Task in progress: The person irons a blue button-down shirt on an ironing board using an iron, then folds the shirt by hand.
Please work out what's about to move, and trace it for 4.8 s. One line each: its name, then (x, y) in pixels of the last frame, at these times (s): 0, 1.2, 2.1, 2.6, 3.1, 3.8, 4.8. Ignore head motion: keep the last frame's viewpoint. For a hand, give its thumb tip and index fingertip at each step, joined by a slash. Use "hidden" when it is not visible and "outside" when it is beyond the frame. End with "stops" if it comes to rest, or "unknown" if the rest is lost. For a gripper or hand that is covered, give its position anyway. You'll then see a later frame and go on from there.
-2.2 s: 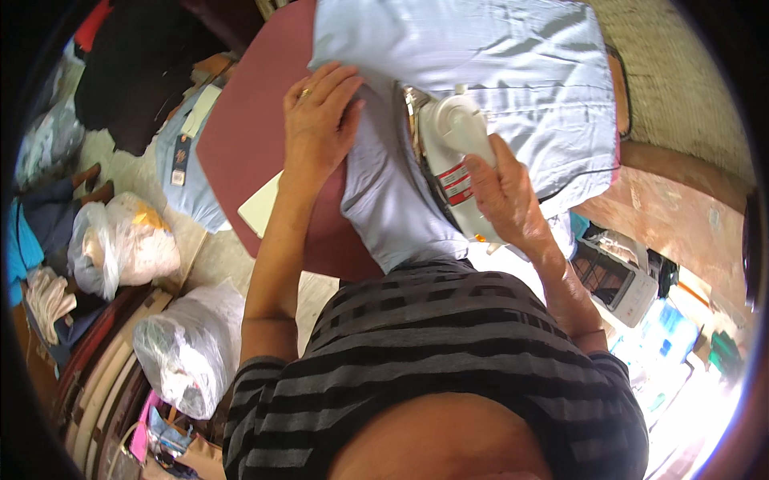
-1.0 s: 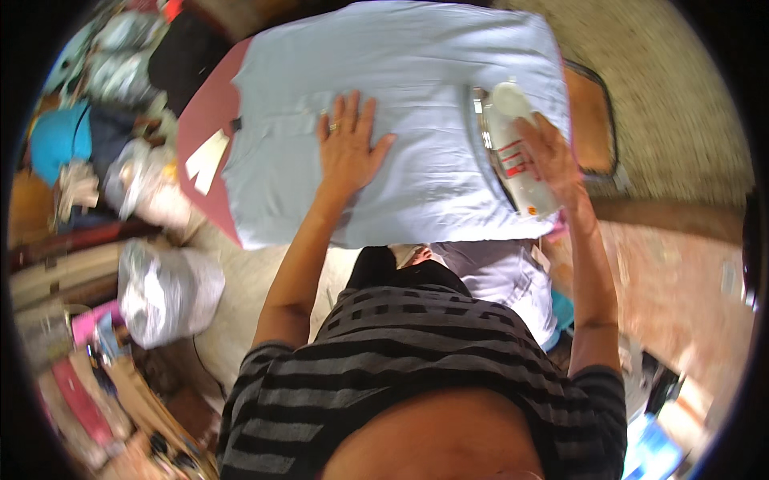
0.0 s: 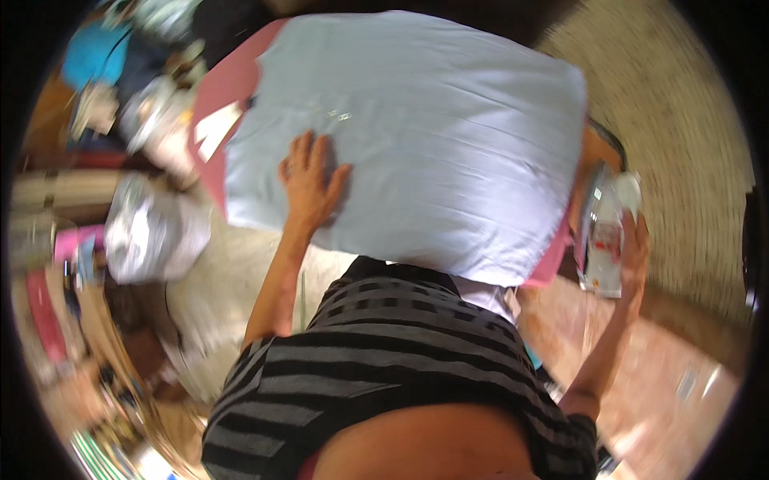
white clothes iron: (607, 230) (251, 103) (340, 87) (247, 189) (269, 169) (608, 195) (602, 187)
light blue buttoned shirt with white tags: (415, 144) (348, 158) (355, 149) (354, 120) (368, 125) (426, 141) (443, 136)
left hand: (344, 168)/(321, 137) (246, 147)/(237, 153) (233, 149)/(230, 149) (237, 186)/(228, 182) (244, 216)/(241, 217) (315, 240)/(317, 238) (352, 241)/(344, 245)
right hand: (625, 212)/(618, 213) (285, 79)/(317, 68) (382, 47)/(411, 56) (269, 161)/(292, 152) (253, 160)/(274, 150) (615, 172)/(613, 183) (617, 165)/(622, 169)

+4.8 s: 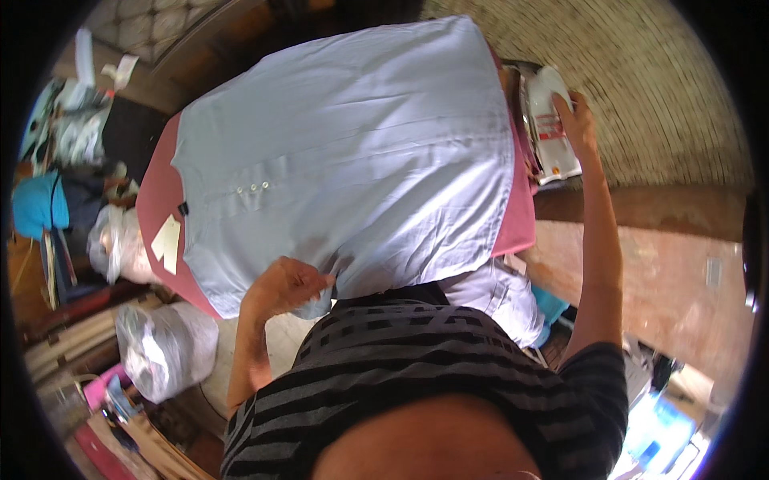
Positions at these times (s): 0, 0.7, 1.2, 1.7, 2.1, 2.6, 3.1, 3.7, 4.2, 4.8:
light blue buttoned shirt with white tags: (348, 168) (322, 183) (269, 236) (461, 395) (519, 398) (562, 330) (486, 310) (490, 310) (486, 301) (485, 301)
left hand: (326, 289)/(322, 295) (321, 323)/(324, 333) (139, 315)/(125, 298) (191, 299)/(181, 272) (453, 332)/(469, 306) (486, 264)/(496, 249) (400, 310)/(403, 303) (455, 354)/(472, 341) (452, 352)/(471, 341) (440, 362)/(460, 352)
right hand: (554, 95)/(561, 96) (313, 42)/(315, 32) (473, 5)/(469, 8) (652, 416)/(666, 407) (632, 410)/(642, 403) (621, 364)/(626, 356) (520, 355)/(522, 352) (516, 291)/(520, 284) (511, 273)/(512, 269) (501, 293)/(515, 286)

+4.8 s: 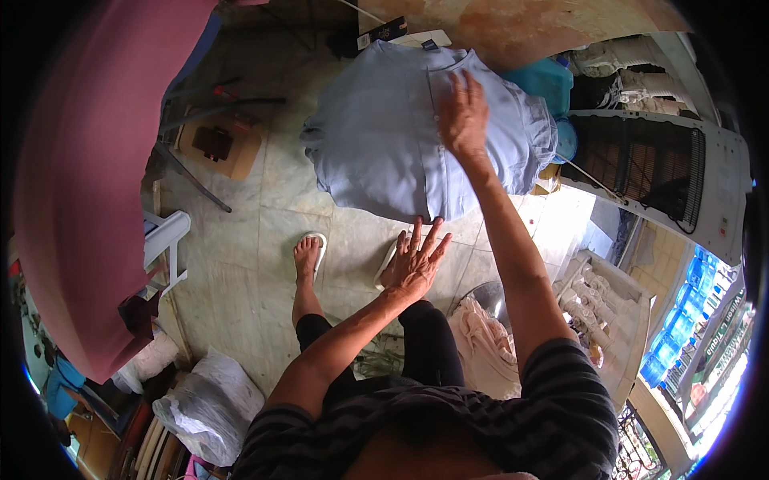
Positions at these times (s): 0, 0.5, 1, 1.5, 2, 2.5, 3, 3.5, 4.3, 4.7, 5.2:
left hand: (434, 265)/(449, 233) (445, 243)/(451, 208) (395, 295)/(395, 268) (307, 300)/(302, 281) (253, 306)/(248, 294) (258, 270)/(258, 259) (234, 273)/(234, 264) (243, 270)/(243, 261) (247, 299)/(245, 293) (236, 305)/(237, 302) (130, 316)/(136, 310)
right hand: (442, 101)/(453, 75) (447, 106)/(456, 81) (438, 105)/(444, 82) (328, 243)/(323, 217) (293, 291)/(289, 276) (394, 244)/(396, 238) (373, 282)/(376, 276) (373, 265)/(377, 259) (305, 239)/(302, 229) (63, 348)/(56, 327) (58, 283)/(53, 266)

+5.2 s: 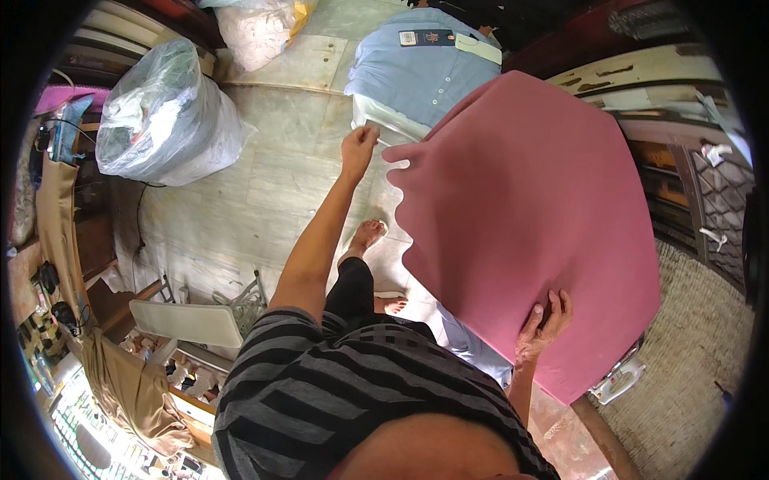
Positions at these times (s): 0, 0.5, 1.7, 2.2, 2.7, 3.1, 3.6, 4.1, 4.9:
light blue buttoned shirt with navy tag: (421, 70) (421, 63) hidden (450, 63) (684, 297) (558, 212) (556, 220) (547, 227) (537, 227)
light blue buttoned shirt with navy tag: hidden hidden hidden hidden (438, 36) (438, 36) (441, 42) (416, 72) (426, 60)
left hand: (375, 129)/(376, 132) (384, 96)/(374, 113) unknown
right hand: (542, 305)/(553, 293) (542, 306)/(554, 295) (525, 269)/(544, 248) (692, 109)/(667, 78) unknown

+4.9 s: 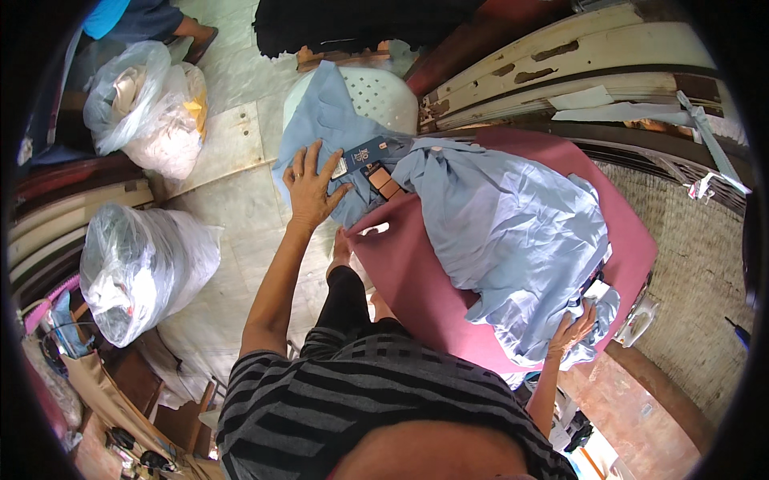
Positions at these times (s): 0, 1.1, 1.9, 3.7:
light blue buttoned shirt with navy tag: (514, 240) (518, 244) (544, 295) (556, 318)
light blue buttoned shirt with navy tag: (339, 150) (328, 139) (406, 290) hidden
left hand: (342, 181)/(340, 153) (313, 155)/(304, 120) (470, 289)/(485, 282) (495, 351)/(504, 344)
right hand: (568, 312)/(586, 301) (567, 317)/(587, 308) (557, 337)/(575, 330) (549, 358)/(562, 346)

